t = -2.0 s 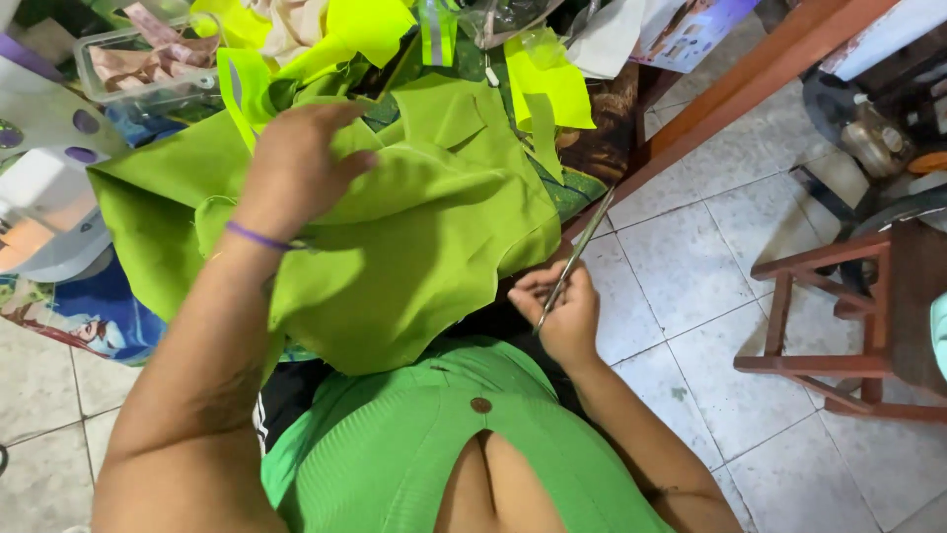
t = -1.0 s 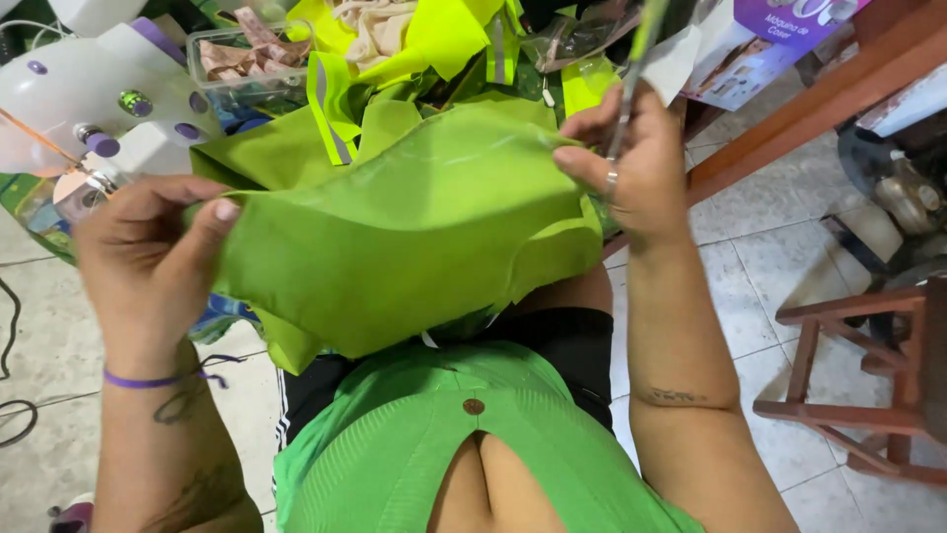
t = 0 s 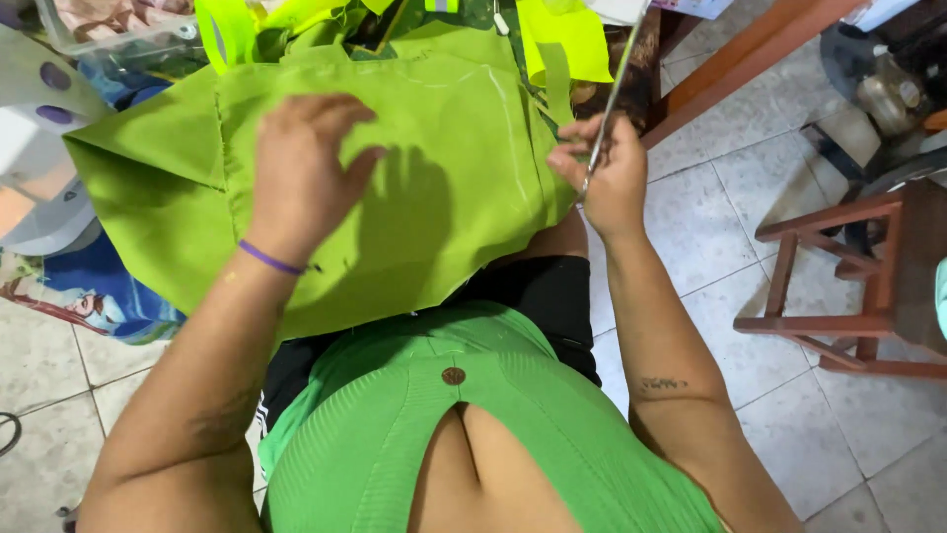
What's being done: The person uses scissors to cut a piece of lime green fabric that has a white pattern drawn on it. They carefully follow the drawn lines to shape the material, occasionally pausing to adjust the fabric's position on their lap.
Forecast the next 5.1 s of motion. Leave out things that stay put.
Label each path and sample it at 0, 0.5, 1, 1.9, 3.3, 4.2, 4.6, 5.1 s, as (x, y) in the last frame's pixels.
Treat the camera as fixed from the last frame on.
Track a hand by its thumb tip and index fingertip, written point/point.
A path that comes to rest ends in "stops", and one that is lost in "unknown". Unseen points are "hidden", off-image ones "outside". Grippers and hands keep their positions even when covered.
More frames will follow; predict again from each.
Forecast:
metal scissors: (610, 113) (572, 227) (598, 243) (547, 294) (541, 269) (538, 263) (538, 251) (536, 238)
left hand: (384, 147)/(376, 120) (517, 291)/(516, 293) (514, 283)/(526, 269) (516, 286)/(531, 269) (510, 290)/(530, 268) stops
right hand: (550, 150)/(578, 135) (527, 252)/(551, 242) (555, 273)/(575, 259) (529, 345)/(533, 328) (532, 310)/(529, 307) (518, 303)/(527, 307) (535, 280)/(527, 285) (533, 264)/(529, 271)

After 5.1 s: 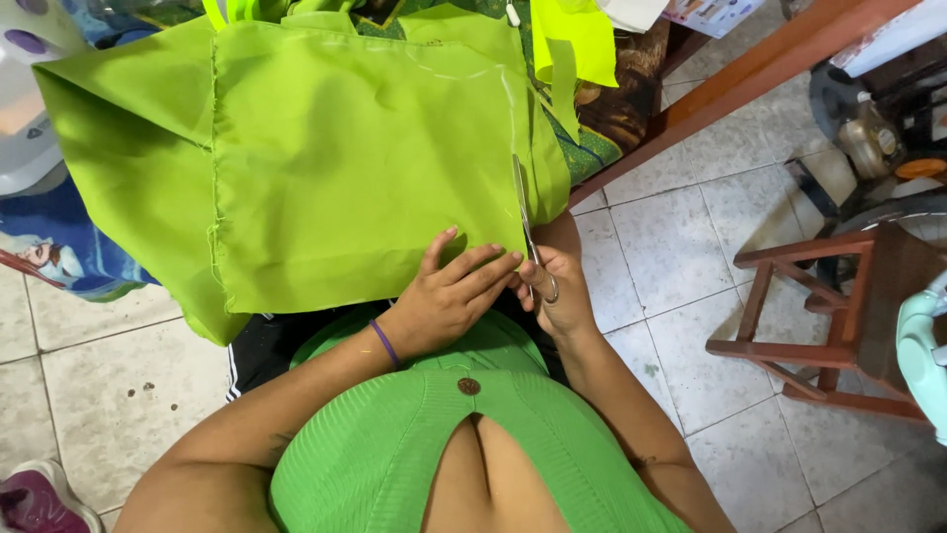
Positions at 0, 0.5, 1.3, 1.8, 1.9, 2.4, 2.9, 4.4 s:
metal scissors: (528, 234) (527, 235) (523, 216) (523, 216) (523, 216) (524, 199) (524, 193) (523, 186)
lime green fabric piece with white drawn pattern: (370, 170) (369, 172) (371, 173) (370, 174) (371, 173) (373, 174) (370, 173) (364, 189)
left hand: (497, 285)/(520, 267) (498, 285)/(517, 270) (497, 289)/(517, 276) (493, 287)/(515, 275) (492, 287)/(514, 275) (494, 288)/(513, 277) (492, 286)/(512, 277) (487, 317)/(499, 311)
right hand: (522, 259)/(517, 267) (510, 261)/(512, 271) (520, 233)/(511, 247) (508, 232)/(499, 242) (507, 231)/(498, 241) (522, 216)/(514, 227) (514, 216)/(512, 222) (503, 205)/(511, 225)

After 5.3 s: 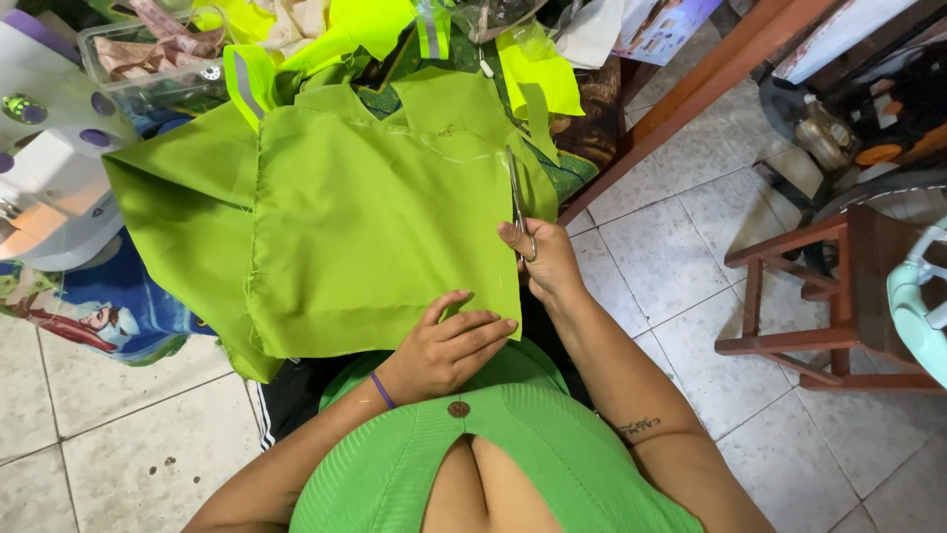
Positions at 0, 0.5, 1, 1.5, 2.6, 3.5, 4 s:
metal scissors: (518, 210) (520, 189) (520, 188) (519, 181) (519, 166) (545, 149) (622, 49)
lime green fabric piece with white drawn pattern: (385, 231) (383, 234) (383, 234) (382, 234) (383, 235) (377, 230) (373, 207)
narrow lime green fabric strip: hidden hidden hidden hidden hidden (535, 207) (569, 128)
left hand: (505, 339)/(511, 337) (502, 341)/(505, 342) (504, 345)/(505, 349) (499, 348)/(502, 353) (496, 341)/(497, 347) (462, 317)/(466, 305) (363, 254)/(347, 229)
right hand: (499, 221)/(509, 241) (514, 194)/(514, 220) (514, 196)/(512, 222) (505, 188)/(510, 211) (504, 171)/(510, 191) (516, 192)/(539, 183) (598, 62)/(611, 57)

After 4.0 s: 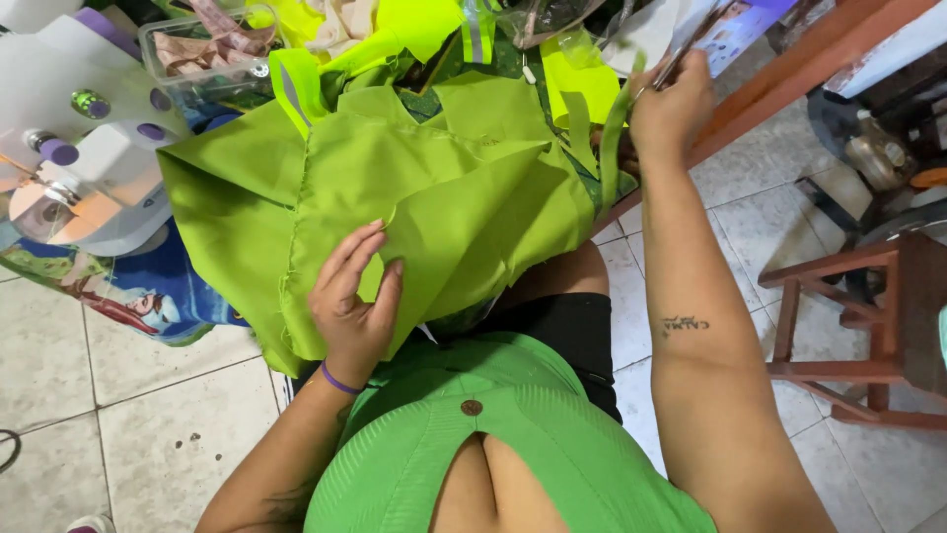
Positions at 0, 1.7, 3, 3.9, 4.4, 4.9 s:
metal scissors: (673, 62) (684, 115) (513, 272) (547, 252) (524, 240) (520, 237)
lime green fabric piece with white drawn pattern: (411, 215) (469, 46) (395, 187) (393, 187) (396, 187) (400, 190)
left hand: (398, 260)/(384, 235) (291, 18)/(317, 22) (362, 321)/(362, 316) (432, 312)/(434, 317) (434, 318)/(428, 307) (442, 319)/(441, 320)
right hand: (647, 74)/(661, 70) (603, 156)/(619, 148) (521, 339)/(517, 312) (586, 285)/(567, 273) (567, 266)/(547, 259) (572, 258)/(547, 254)

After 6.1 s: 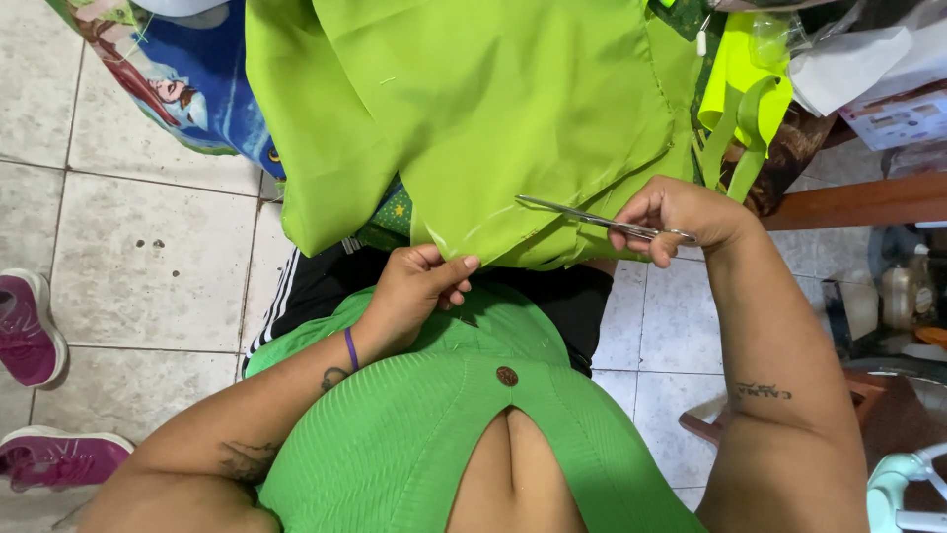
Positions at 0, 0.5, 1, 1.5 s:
metal scissors: (598, 221) (600, 221) (592, 216) (572, 210)

